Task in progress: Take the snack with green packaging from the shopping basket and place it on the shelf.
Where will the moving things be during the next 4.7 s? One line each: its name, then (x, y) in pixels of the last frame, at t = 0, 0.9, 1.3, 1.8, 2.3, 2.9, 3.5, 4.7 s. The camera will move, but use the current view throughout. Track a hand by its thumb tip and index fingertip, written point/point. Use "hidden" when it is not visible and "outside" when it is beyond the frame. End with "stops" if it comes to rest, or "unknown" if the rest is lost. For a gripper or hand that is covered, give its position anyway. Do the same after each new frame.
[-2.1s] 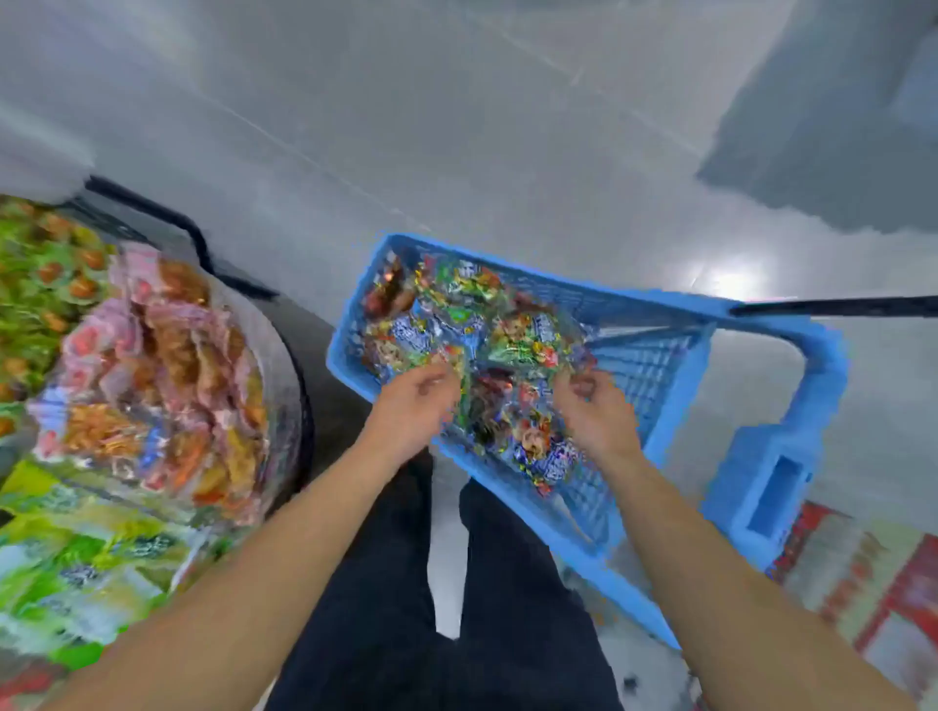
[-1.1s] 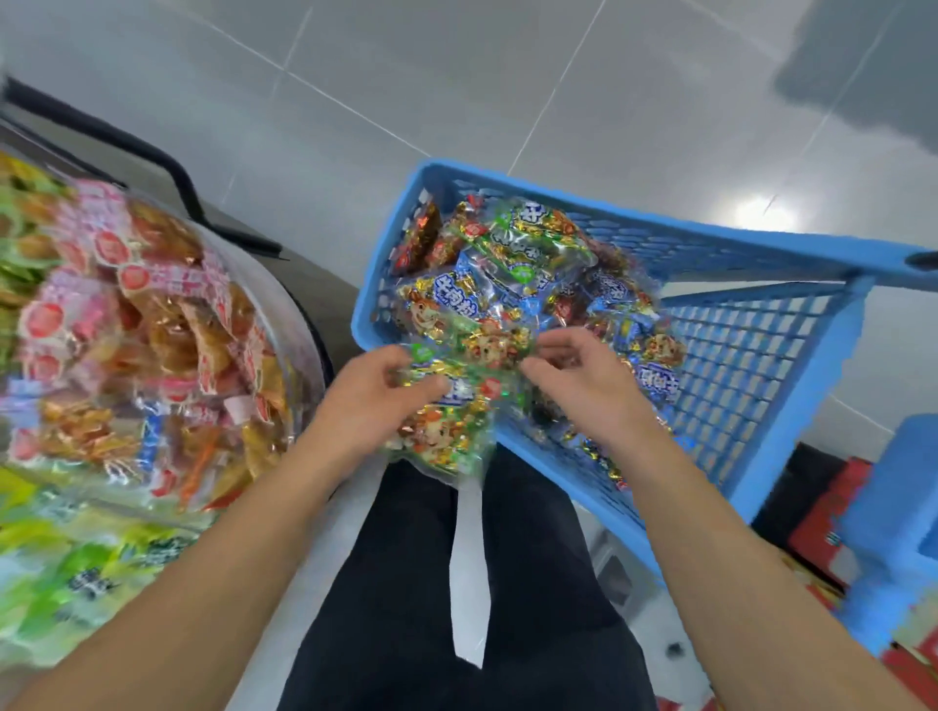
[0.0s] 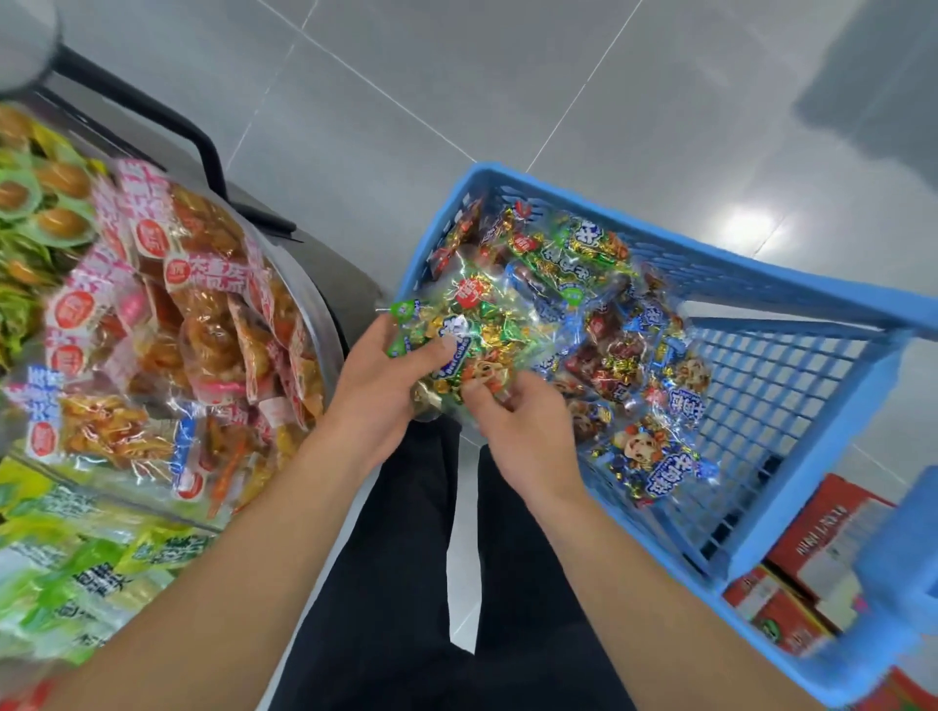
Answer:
green snack packet: (476, 334) (449, 337) hidden hidden hidden hidden hidden hidden
green snack packet: (569, 264) (560, 289) (477, 336) (469, 325) (441, 326) (382, 420) (410, 468) outside
green snack packet: hidden hidden (560, 260) (560, 260) (586, 288) (538, 396) (576, 407) outside
left hand: (455, 340)/(443, 314) (444, 326)/(407, 270) (486, 332)/(441, 283) (453, 316)/(430, 286) (412, 316)/(391, 284) (351, 434)/(325, 401) (384, 489)/(342, 459) outside
right hand: (465, 377)/(486, 409) (594, 325)/(611, 286) (518, 341)/(516, 299) (579, 279)/(575, 301) (601, 321)/(607, 324) (540, 411)/(564, 366) (585, 408)/(583, 411) outside

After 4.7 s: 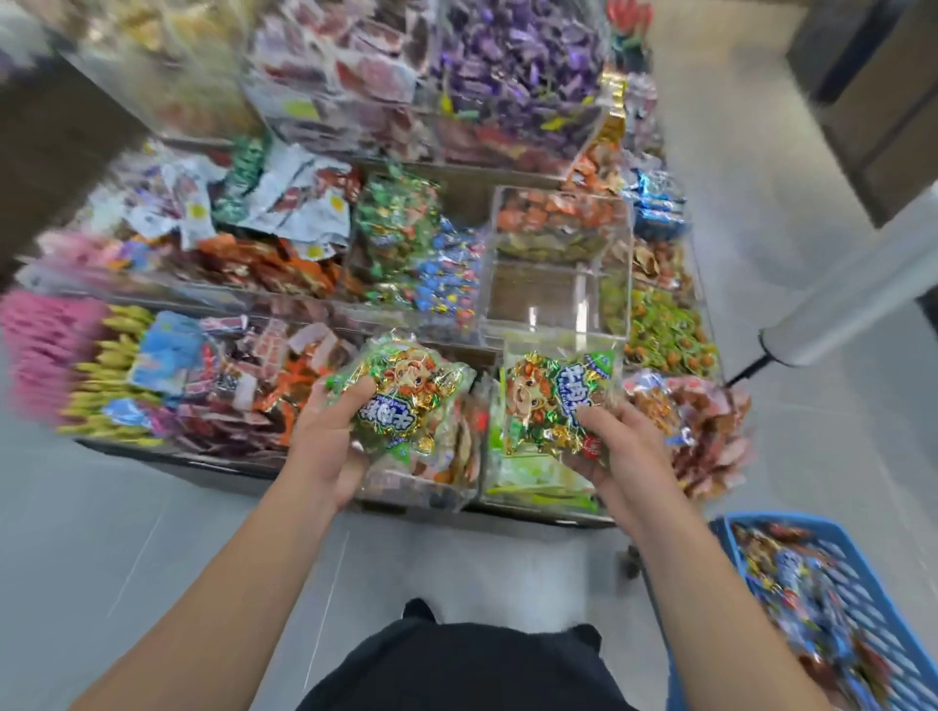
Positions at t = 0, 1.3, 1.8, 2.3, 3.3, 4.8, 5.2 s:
green snack packet: (406, 393) (290, 265) (280, 246) (280, 247) (325, 232) (395, 272) (392, 259)
green snack packet: (554, 400) (374, 226) (379, 238) (384, 244) (316, 158) stops
left hand: (374, 384)/(361, 377) (258, 234)/(249, 265) (250, 226)/(267, 239) (253, 227)/(266, 241) (264, 229)/(265, 230) (262, 241)/(268, 241) (263, 238)/(268, 237)
right hand: (567, 415)/(572, 414) (396, 242)/(393, 233) (399, 253)/(415, 248) (405, 259)/(426, 257) (340, 214)/(352, 236) (405, 283)/(422, 273) (408, 264)/(422, 267)

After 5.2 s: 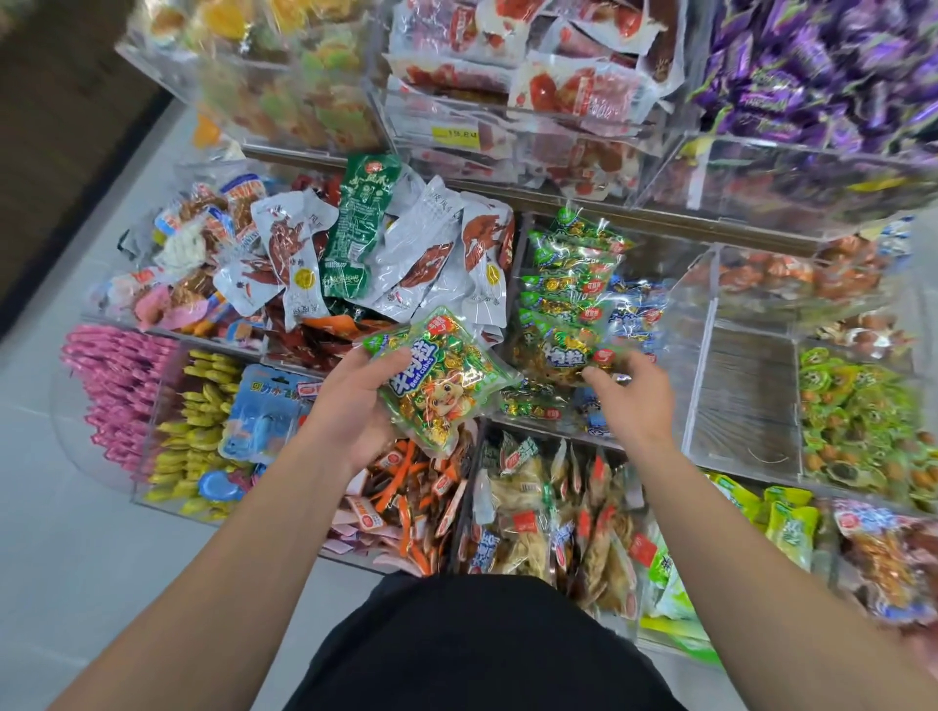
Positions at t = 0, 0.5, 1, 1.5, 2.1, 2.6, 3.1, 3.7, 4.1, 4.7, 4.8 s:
green snack packet: (443, 381) (438, 374) (438, 375) (438, 379) (436, 383) (437, 384) (427, 394) (437, 389) (472, 418) (615, 362) (579, 383)
green snack packet: (560, 352) (550, 349) (546, 351) (553, 355) (540, 354) (552, 360) (548, 341) (547, 361) (550, 356) (553, 348) (553, 348)
left hand: (410, 357)/(411, 345) (408, 355)/(409, 344) (406, 356)/(406, 348) (408, 360)/(408, 348) (403, 366)/(403, 354) (406, 365)/(406, 355) (398, 371)/(397, 362) (404, 368)/(402, 359) (457, 370)/(423, 335) (424, 345)/(380, 339) (417, 347)/(376, 341)
right hand: (586, 369)/(600, 365) (546, 352)/(582, 343) (540, 360)/(586, 355) (562, 363)/(584, 350) (556, 339)/(582, 354) (577, 367)/(585, 362) (579, 325)/(581, 340) (578, 364)/(598, 352) (521, 381)/(520, 369) (620, 376)/(634, 369) (592, 395)/(609, 387)

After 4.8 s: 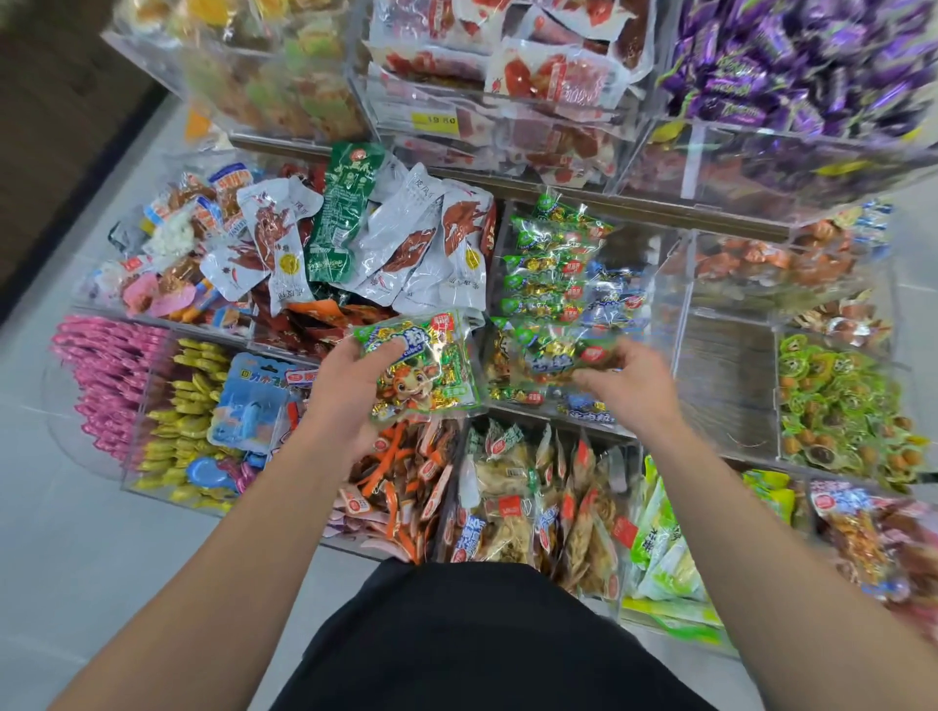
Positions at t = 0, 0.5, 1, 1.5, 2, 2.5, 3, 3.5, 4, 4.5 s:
green snack packet: (421, 367) (419, 362) (414, 360) (420, 367) (465, 349) (524, 349) (534, 365) (524, 365) stops
green snack packet: (550, 356) (527, 351) (525, 344) (518, 363) (525, 388) stops
left hand: (397, 327)/(359, 324) (399, 329)/(363, 324) (394, 329)/(371, 325) (399, 339)/(386, 333) (437, 338)/(436, 333) (485, 349)/(491, 338) (515, 366)/(513, 370) (491, 359)/(497, 344) (493, 368)/(497, 345) (475, 333)/(483, 347)
right hand: (571, 376)/(586, 368) (531, 351)/(540, 363) (521, 345)/(539, 343) (520, 358)/(549, 359) (550, 367)/(552, 369) (566, 354)/(564, 351) (558, 352)/(554, 346) (554, 379)/(551, 344) (556, 399)/(578, 382) (547, 391)/(547, 380)

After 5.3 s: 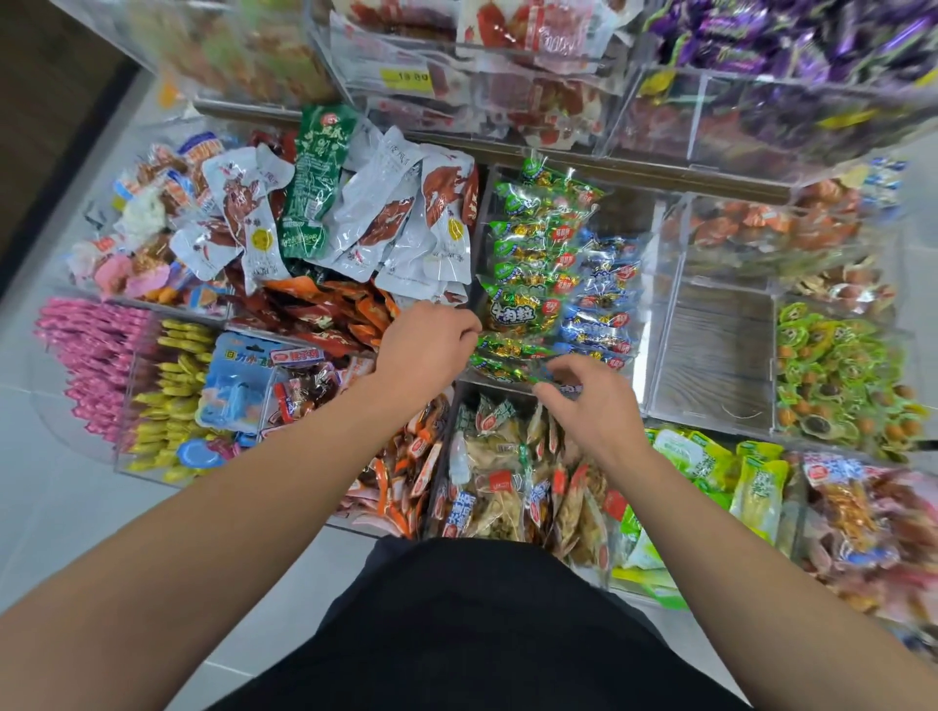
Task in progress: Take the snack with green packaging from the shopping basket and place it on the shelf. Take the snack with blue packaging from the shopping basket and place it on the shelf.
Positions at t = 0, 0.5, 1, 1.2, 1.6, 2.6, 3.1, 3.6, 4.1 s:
left hand: (467, 327)/(473, 336) (485, 419)/(482, 385) (541, 589)/(541, 576) (565, 661)/(568, 641) outside outside outside outside outside
right hand: (536, 382)/(546, 365) (559, 433)/(570, 395) (616, 622)/(617, 605) outside outside outside outside outside outside

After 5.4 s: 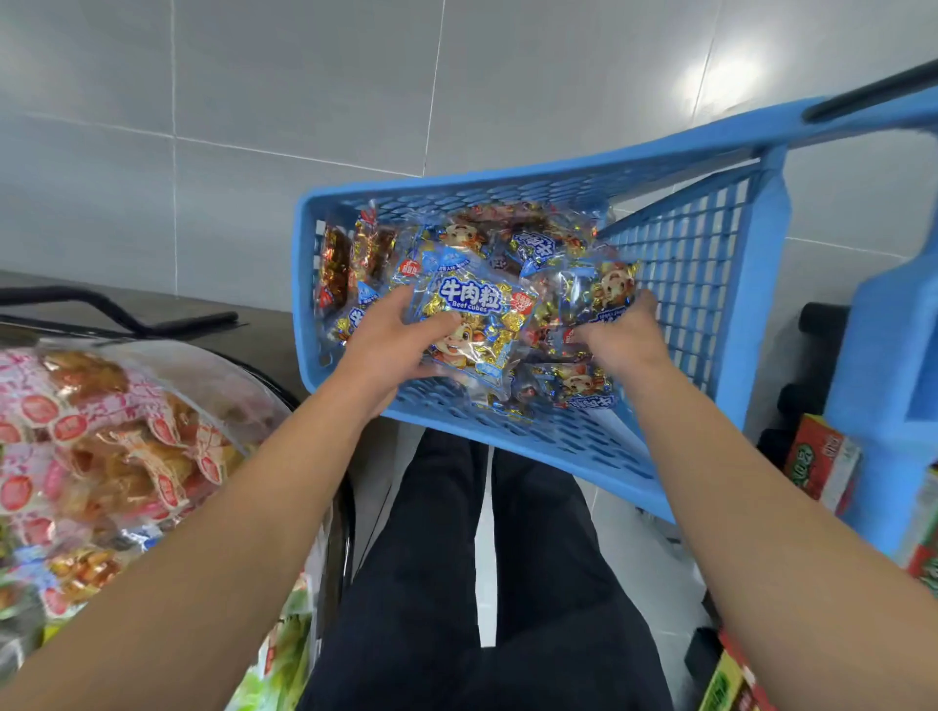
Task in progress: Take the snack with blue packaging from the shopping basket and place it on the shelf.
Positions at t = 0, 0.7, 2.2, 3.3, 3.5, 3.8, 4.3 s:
blue snack packet: (476, 315) (407, 350) outside outside outside outside outside
blue snack packet: (594, 290) (613, 325) outside outside outside outside outside
left hand: (453, 309)/(409, 277) (382, 361)/(363, 340) outside outside outside outside outside
right hand: (575, 331)/(635, 299) (634, 369)/(666, 331) outside outside outside outside outside

